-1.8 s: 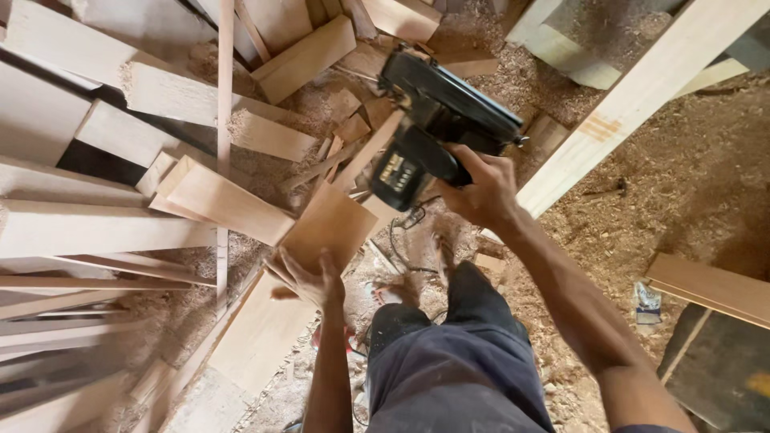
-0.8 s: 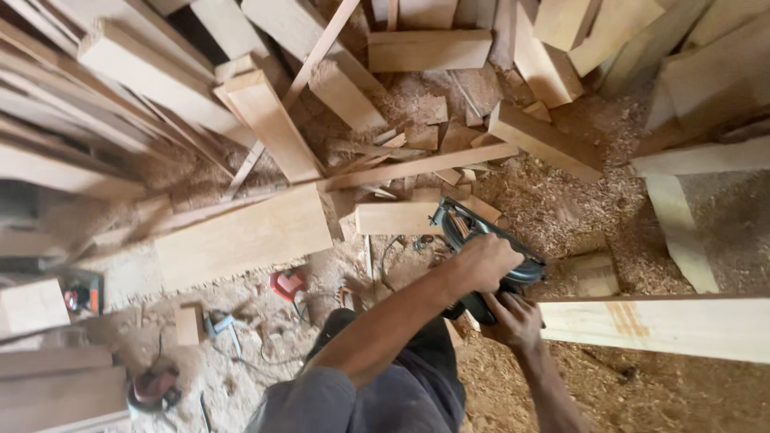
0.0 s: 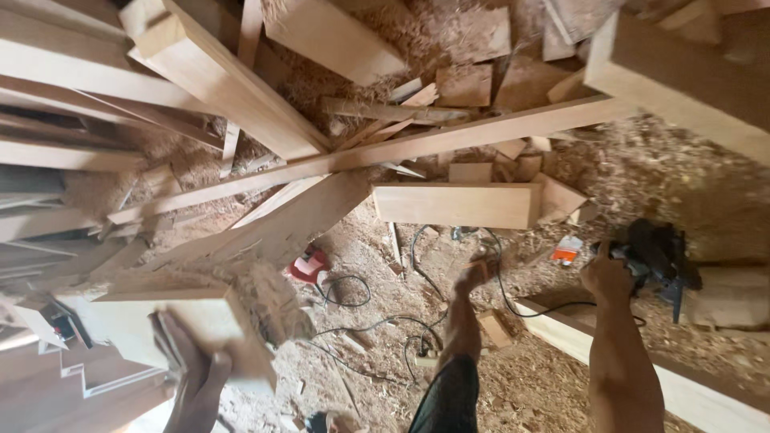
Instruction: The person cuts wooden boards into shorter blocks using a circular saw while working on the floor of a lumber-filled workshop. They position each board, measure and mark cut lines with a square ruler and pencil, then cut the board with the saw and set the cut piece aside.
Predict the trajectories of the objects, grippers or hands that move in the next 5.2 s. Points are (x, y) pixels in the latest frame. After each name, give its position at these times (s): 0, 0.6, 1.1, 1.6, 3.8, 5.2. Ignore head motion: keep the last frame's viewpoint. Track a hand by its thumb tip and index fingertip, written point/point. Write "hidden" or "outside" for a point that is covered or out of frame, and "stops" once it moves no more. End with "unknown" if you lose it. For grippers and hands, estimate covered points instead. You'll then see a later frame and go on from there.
black circular saw: (656, 262) (601, 247) stops
cut wooden block: (455, 204) (445, 205) (421, 229) (307, 153) (206, 126) (206, 126)
left hand: (224, 352)/(163, 317) (252, 376)/(172, 329) (283, 364)/(198, 313) (299, 346)/(226, 289) (164, 339)/(174, 298) (149, 320)/(143, 312)
right hand: (580, 247)/(605, 212) (476, 194)/(486, 148) (460, 247)/(462, 220) (324, 130)/(334, 125) outside (271, 354)/(323, 345)

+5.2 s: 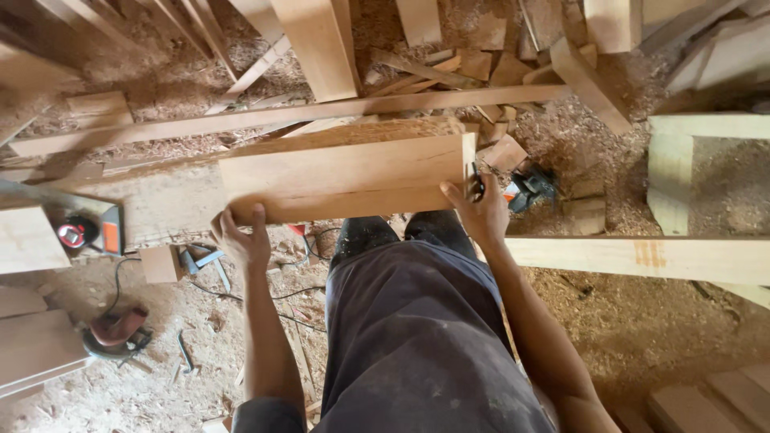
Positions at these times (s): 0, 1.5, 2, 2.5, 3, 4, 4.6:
try square with orange handle: (84, 210) (79, 201) (81, 207) (216, 174) (355, 195) (354, 187) (355, 186)
black pencil: (476, 183) (511, 195) (517, 209) (546, 189) (473, 191) (463, 194) (465, 191)
left hand: (260, 200)/(229, 202) (123, 208)/(84, 206) (134, 212)/(113, 221) (200, 219)/(208, 192) (315, 203)/(312, 213) (319, 197)/(306, 208) (322, 197)/(307, 207)
right hand: (444, 189)/(474, 185) (499, 186)/(490, 197) (504, 201)/(498, 210) (532, 187)/(521, 194) (460, 185)/(460, 175) (452, 187)/(456, 175) (450, 185)/(454, 169)

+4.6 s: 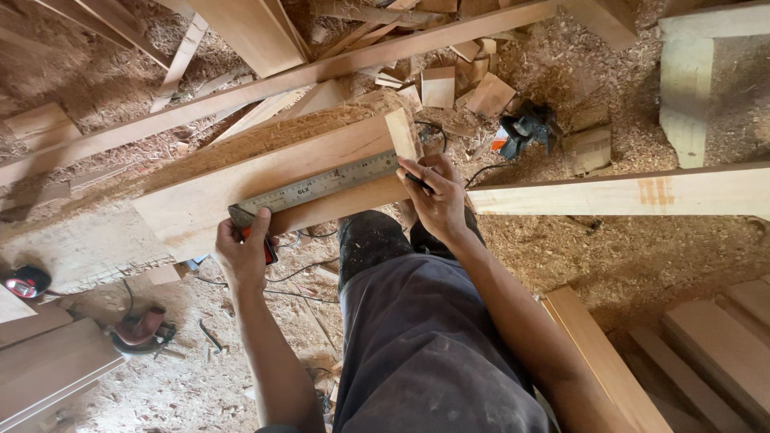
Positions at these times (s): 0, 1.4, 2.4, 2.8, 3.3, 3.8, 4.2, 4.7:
try square with orange handle: (295, 195) (287, 196) (291, 194) (322, 172) (339, 168) (343, 174) stops
black pencil: (419, 182) (388, 142) (407, 126) (477, 185) (469, 200) (455, 195) (402, 169) (376, 169)
left hand: (264, 210)/(253, 221) (270, 204)/(260, 218) (272, 209)/(253, 224) (296, 142)/(277, 118) (319, 134)/(304, 103) (324, 134)/(303, 99) stops
right hand: (401, 176)/(402, 158) (359, 159)/(361, 156) (376, 141)/(375, 149) (448, 181)/(443, 181) (443, 194)/(438, 193) (429, 190)/(425, 185) (386, 165)/(388, 153) (378, 207)/(390, 216)

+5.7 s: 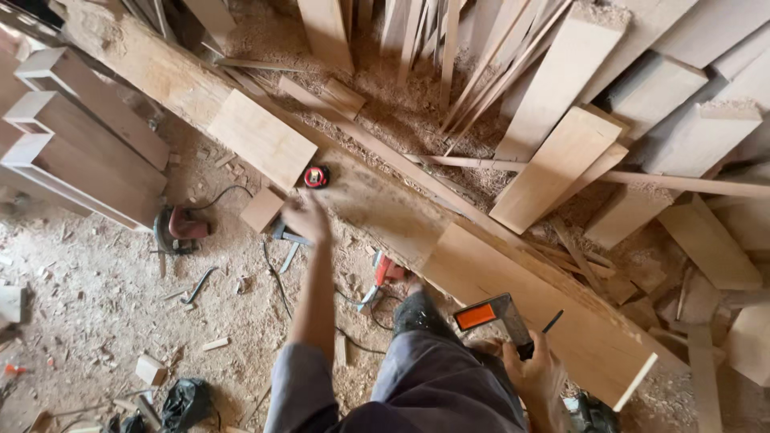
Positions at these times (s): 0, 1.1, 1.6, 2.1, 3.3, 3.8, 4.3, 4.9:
short wooden board: (262, 140) (390, 232) (500, 294) (528, 316) (537, 322) stops
try square with orange handle: (503, 315) (564, 359) outside outside (497, 314) stops
black pencil: (550, 324) (620, 388) hidden hidden (615, 396) stops
left hand: (309, 185)/(306, 195) (375, 233)/(384, 224) (517, 298)/(482, 271) (560, 308)/(554, 269) (463, 299)/(441, 297) (467, 303)/(447, 298) stops
right hand: (510, 343)/(529, 331) (563, 394)/(585, 390) outside outside (587, 379)/(598, 381) (587, 379)/(597, 381) (585, 378)/(593, 379) (581, 378)/(588, 378)

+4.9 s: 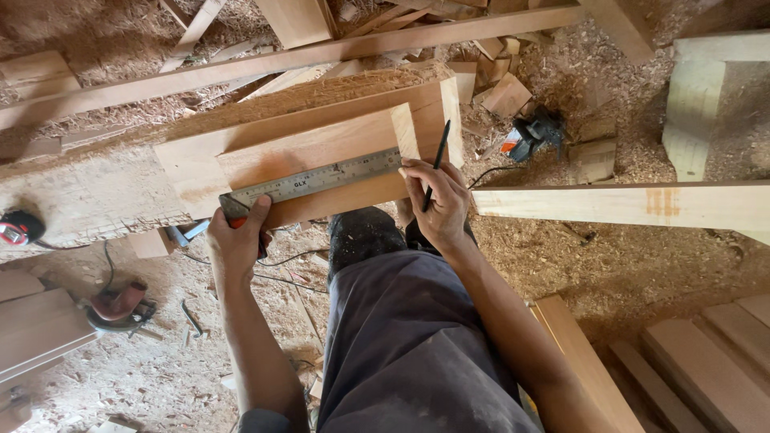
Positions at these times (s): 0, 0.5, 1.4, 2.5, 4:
try square with orange handle: (291, 188) (298, 184) (289, 188) (335, 180) (343, 155)
black pencil: (437, 165) (444, 152) (389, 146) (394, 223) (382, 204)
left hand: (266, 198)/(254, 213) (269, 196)/(257, 218) (273, 197)/(262, 217) (349, 245)/(346, 239) (332, 236)/(349, 193)
right hand: (406, 173)/(408, 170) (438, 149)/(428, 140) (358, 157)/(360, 153) (375, 228)/(374, 226) (361, 202)/(360, 208)

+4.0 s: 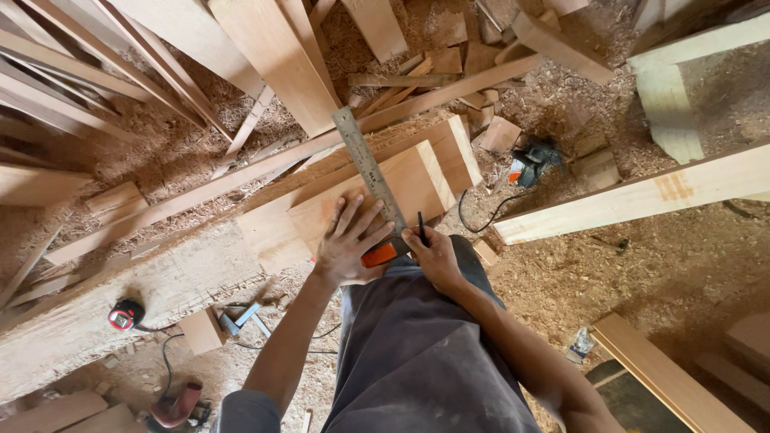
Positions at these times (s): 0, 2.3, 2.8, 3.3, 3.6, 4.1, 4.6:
black circular saw: (535, 162) (535, 162) (535, 162) (546, 154) (544, 162) (555, 190) (598, 225)
short wooden board: (371, 202) (373, 201) (388, 191) (363, 202) (373, 209) (454, 153) (488, 137)
try square with orange handle: (380, 198) (175, 275) stops
left hand: (384, 268)/(393, 224) (336, 206)/(297, 193) (321, 209)/(317, 191) (304, 218)/(300, 195) (319, 228)/(317, 212) (410, 165)/(375, 144) (450, 142)/(422, 119)

